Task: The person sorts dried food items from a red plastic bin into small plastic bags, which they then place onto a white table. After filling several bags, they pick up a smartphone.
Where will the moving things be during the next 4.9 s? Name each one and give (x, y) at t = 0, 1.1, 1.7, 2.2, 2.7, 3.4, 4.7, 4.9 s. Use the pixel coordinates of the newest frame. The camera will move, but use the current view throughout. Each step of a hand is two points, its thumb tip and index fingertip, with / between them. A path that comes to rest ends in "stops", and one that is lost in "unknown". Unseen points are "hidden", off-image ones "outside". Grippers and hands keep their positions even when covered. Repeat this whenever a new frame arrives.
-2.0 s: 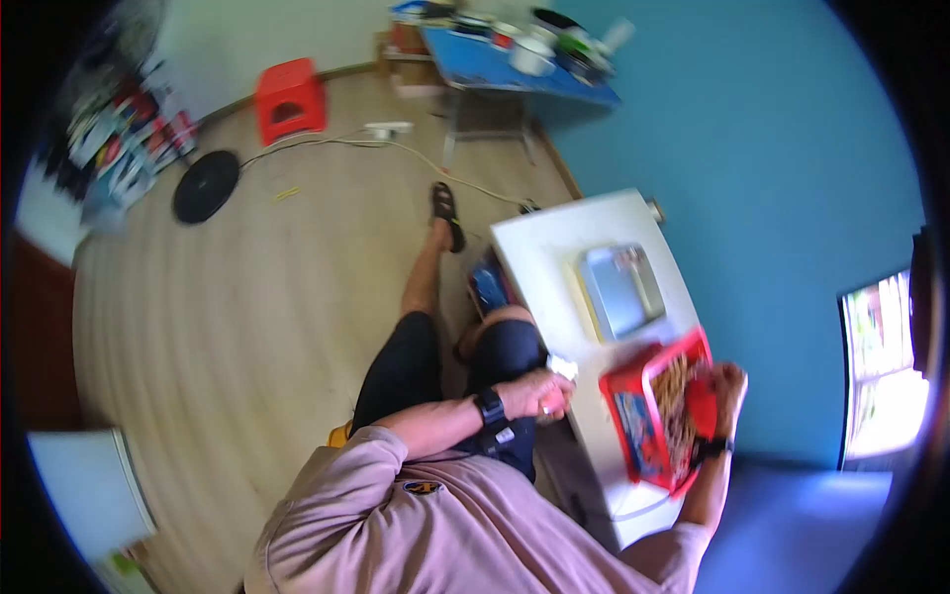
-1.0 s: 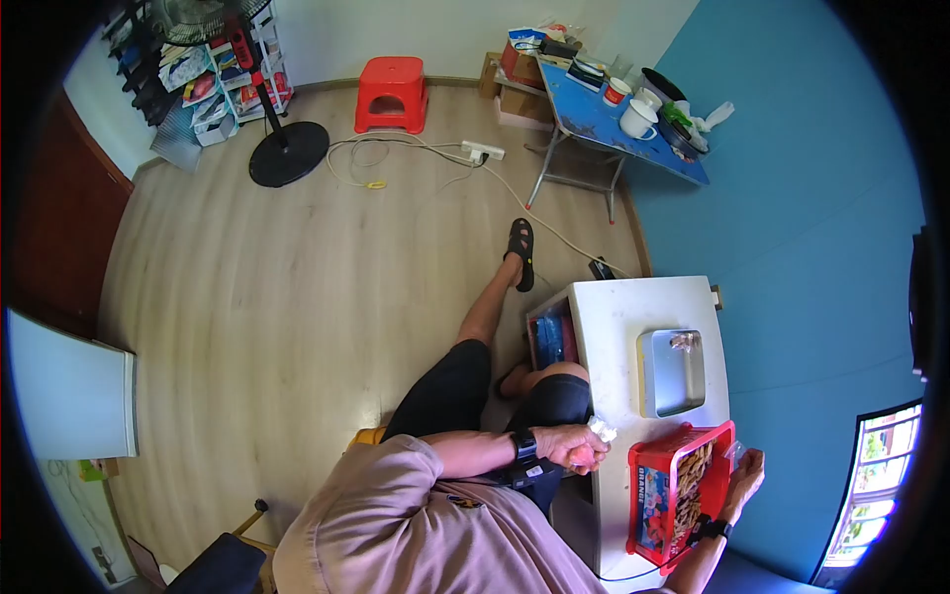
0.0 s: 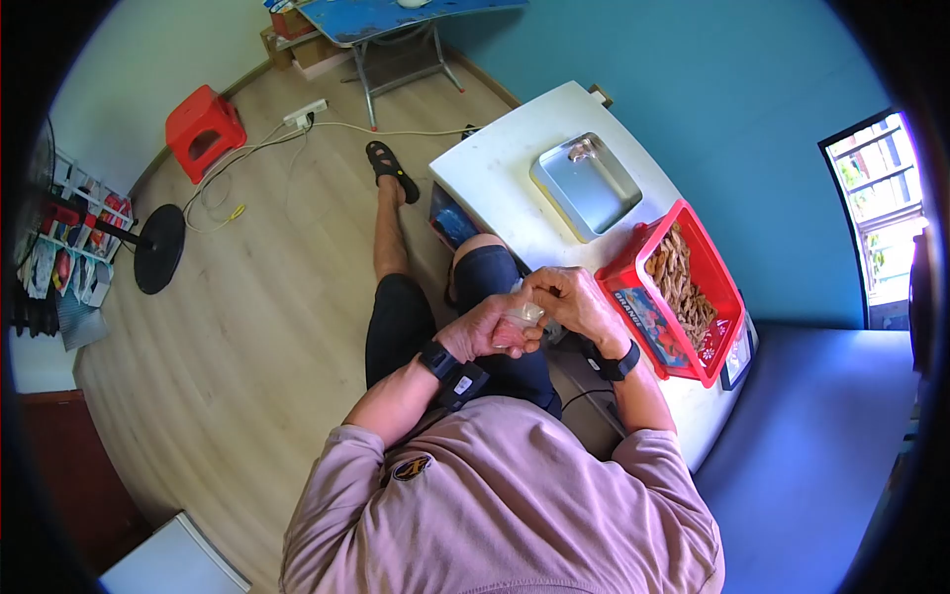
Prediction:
stack of small clear zip bags: (512, 327) (500, 277) (494, 271) (492, 262) (506, 303) (516, 308) (522, 314) (526, 316)
small crumpled clear plastic bag: (580, 150) (582, 153) (587, 157) (547, 273) (539, 313) hidden hidden hidden
left hand: (518, 276)/(544, 321) (513, 272)/(518, 294) (511, 276)/(517, 291) (521, 263)/(525, 261) (531, 307)/(528, 317) (540, 313)/(534, 323) (541, 323)/(535, 327) (545, 324)/(539, 329)
right hand: (530, 294)/(529, 291) (576, 171)/(580, 150) (588, 154)/(584, 151) (571, 261)/(557, 257) (562, 305)/(551, 299) (536, 327)/(536, 328) (540, 328)/(539, 326) (545, 331)/(547, 327)

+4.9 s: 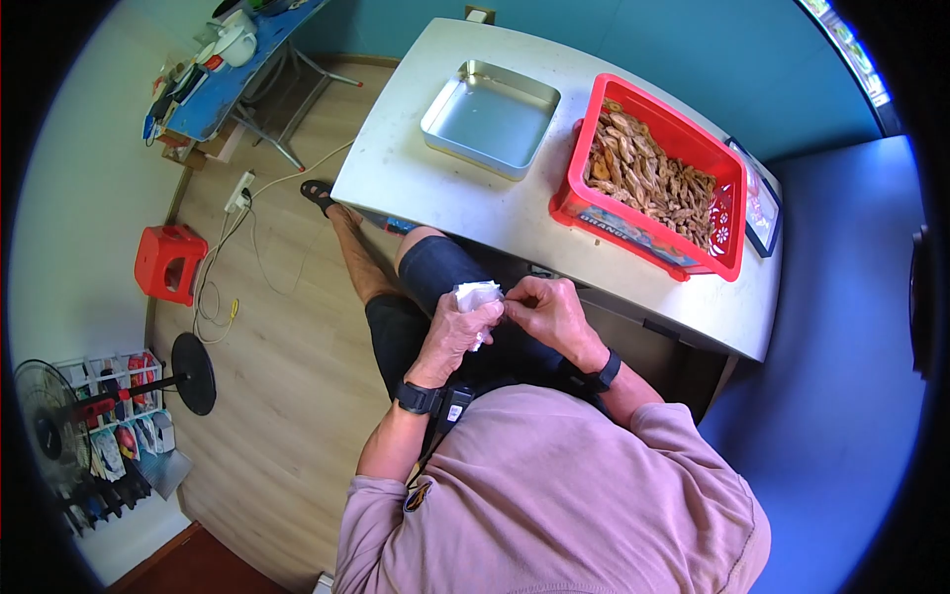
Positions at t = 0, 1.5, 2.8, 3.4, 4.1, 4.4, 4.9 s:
stack of small clear zip bags: (478, 303) (464, 295) (479, 271) (475, 292) (501, 379) (506, 386) (509, 386)
small clear plastic bag: hidden hidden hidden (620, 172) (503, 361) hidden hidden
left hand: (500, 303)/(500, 307) (494, 313)/(495, 302) (496, 264)/(501, 267) (473, 260)/(496, 281) (519, 389)/(535, 380) (518, 401)/(539, 392) (525, 401)/(545, 395)
right hand: (508, 306)/(510, 299) (528, 290)/(521, 301) (665, 102)/(669, 105) (650, 142)/(652, 156) (518, 361)/(515, 353) (512, 376)/(503, 348) (521, 374)/(507, 348)

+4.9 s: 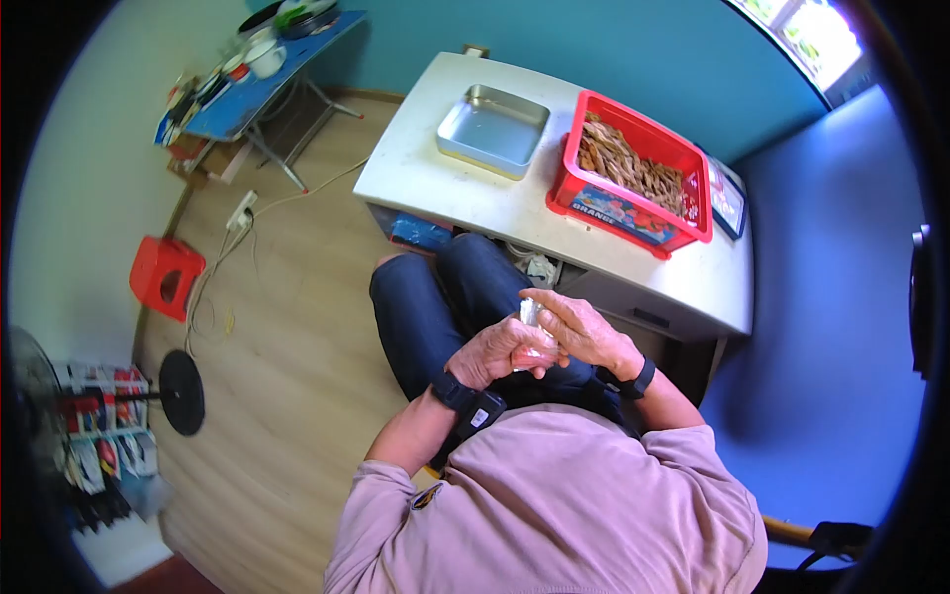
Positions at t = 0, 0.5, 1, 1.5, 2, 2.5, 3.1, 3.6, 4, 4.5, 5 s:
stack of small clear zip bags: (531, 330) (566, 270) (573, 303) (568, 322) (651, 293) (688, 284) (678, 298) (752, 282) (741, 277) (739, 235) (738, 220)
left hand: (549, 342)/(564, 339) (574, 279)/(590, 262) (582, 303)/(579, 269) (581, 336)/(593, 316) (598, 269)/(613, 249) (549, 235)/(557, 236) (555, 231)/(561, 230) (738, 226)/(734, 227) (720, 280)/(716, 283) (628, 327)/(626, 332) (540, 322)/(542, 324)
right hand: (544, 312)/(526, 297) (608, 273)/(604, 247) (590, 316)/(574, 295) (570, 338)/(561, 319) (648, 297)/(647, 284) (693, 285)/(693, 274) (688, 291)/(688, 286) (755, 287)/(757, 278) (746, 282)/(746, 271) (741, 237)/(742, 229) (740, 222)/(741, 217)

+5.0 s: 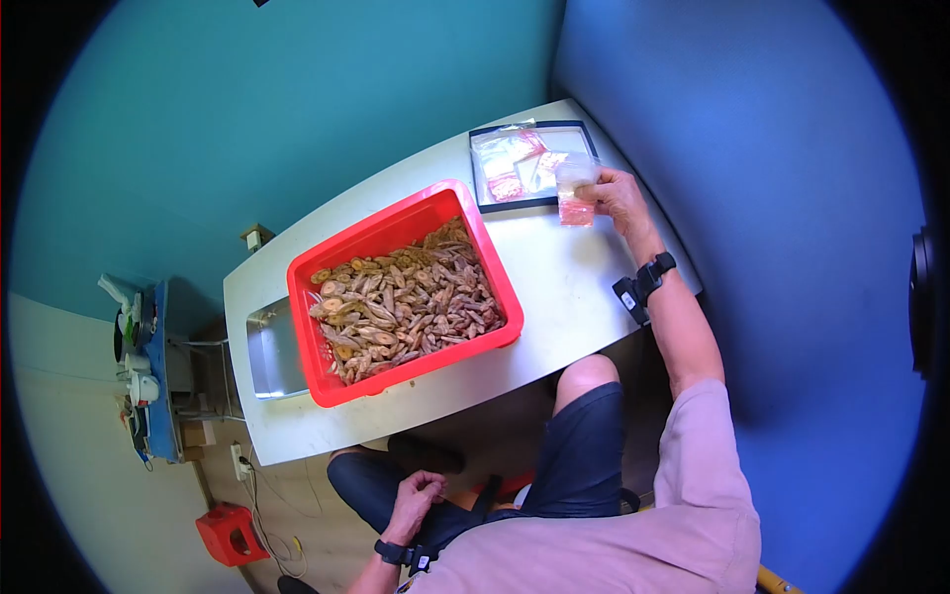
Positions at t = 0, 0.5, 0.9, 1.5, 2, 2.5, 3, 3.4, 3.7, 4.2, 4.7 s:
stack of small clear zip bags: (576, 190) (554, 178) (547, 168) (606, 240) (508, 513) (517, 533) (593, 544) (597, 531) (600, 524) (609, 517) (599, 515)
clear zip bag with red strip: (542, 169) (542, 169) (532, 164) (563, 213) (512, 462) (527, 489) (583, 489) (590, 485) (590, 486) (600, 477) (598, 482)
left hand: (439, 484)/(443, 481) (433, 484)/(438, 481) (434, 483)/(438, 478) (432, 484)/(437, 480) (490, 499)/(499, 506) (509, 507)/(512, 509) (585, 527)/(577, 520) (582, 520)/(577, 516) (587, 518)/(578, 516) (587, 523)/(587, 513) (587, 529)/(583, 521)
right hand: (579, 191)/(577, 180) (554, 170)/(560, 167) (545, 161)/(551, 159) (608, 246)/(619, 239) (537, 517)/(530, 518) (534, 545)/(531, 544) (596, 551)/(595, 533) (596, 533)/(597, 518) (598, 520)/(598, 511) (613, 509)/(613, 500) (610, 506)/(609, 494)

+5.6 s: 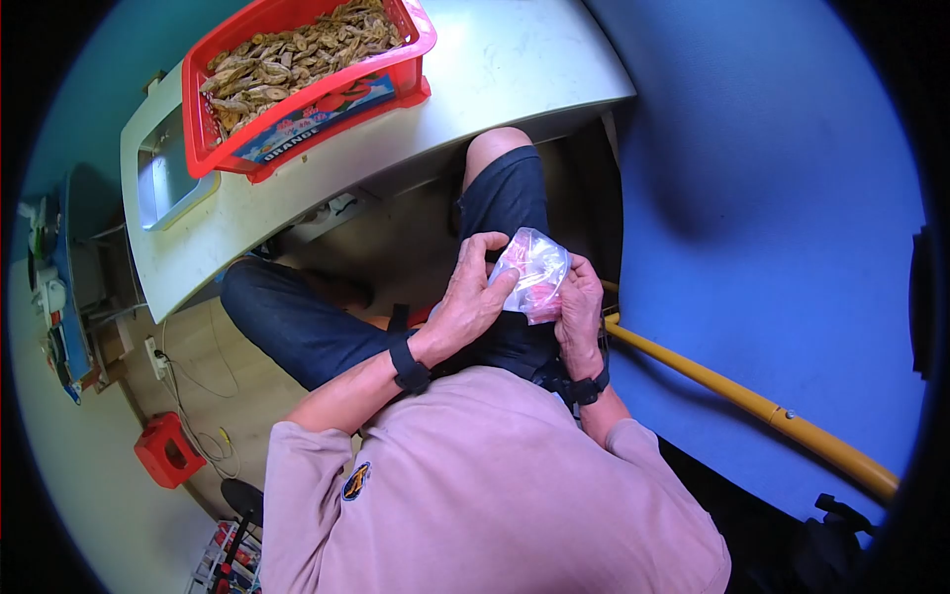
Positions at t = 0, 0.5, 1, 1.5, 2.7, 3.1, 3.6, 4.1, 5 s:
stack of small clear zip bags: (534, 279) (541, 279) (533, 277) (535, 281) (505, 268) (501, 265) (493, 261) (481, 252) (473, 246)
left hand: (515, 270)/(508, 244) (525, 280)/(525, 264) (532, 279)/(530, 269) (525, 279)/(524, 277) (497, 259)/(515, 263) (504, 271)/(517, 267) (496, 266)/(503, 252) (485, 249)/(491, 235) (475, 245)/(482, 228)
right hand: (553, 265)/(557, 254) (561, 271)/(561, 255) (552, 274)/(543, 258) (555, 293)/(545, 291) (522, 309)/(524, 293) (511, 299)/(513, 295) (494, 314)/(501, 298) (502, 299)/(507, 299) (487, 293)/(505, 254)

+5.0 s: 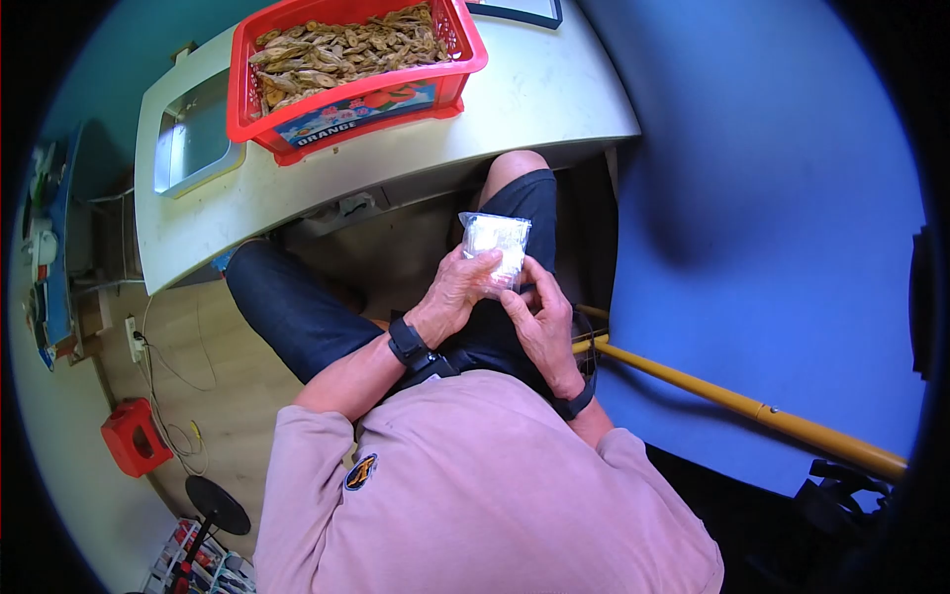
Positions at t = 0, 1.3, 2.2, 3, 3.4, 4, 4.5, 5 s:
stack of small clear zip bags: (494, 251) (497, 260) (554, 48) outside (569, 50) (569, 50) (569, 50) hidden
left hand: (497, 250)/(500, 238) (500, 271)/(503, 252) (270, 325)/(274, 313) (263, 329)/(265, 319) (261, 330)/(266, 320) (264, 327)/(267, 318) (269, 331)/(274, 319) (298, 408)/(299, 399)
right hand: (503, 295)/(522, 262) (502, 274)/(517, 237) (568, 44)/(569, 44) outside (552, 13)/(552, 11) (586, 54)/(582, 52) (592, 110)/(607, 86) (496, 142)/(492, 127)

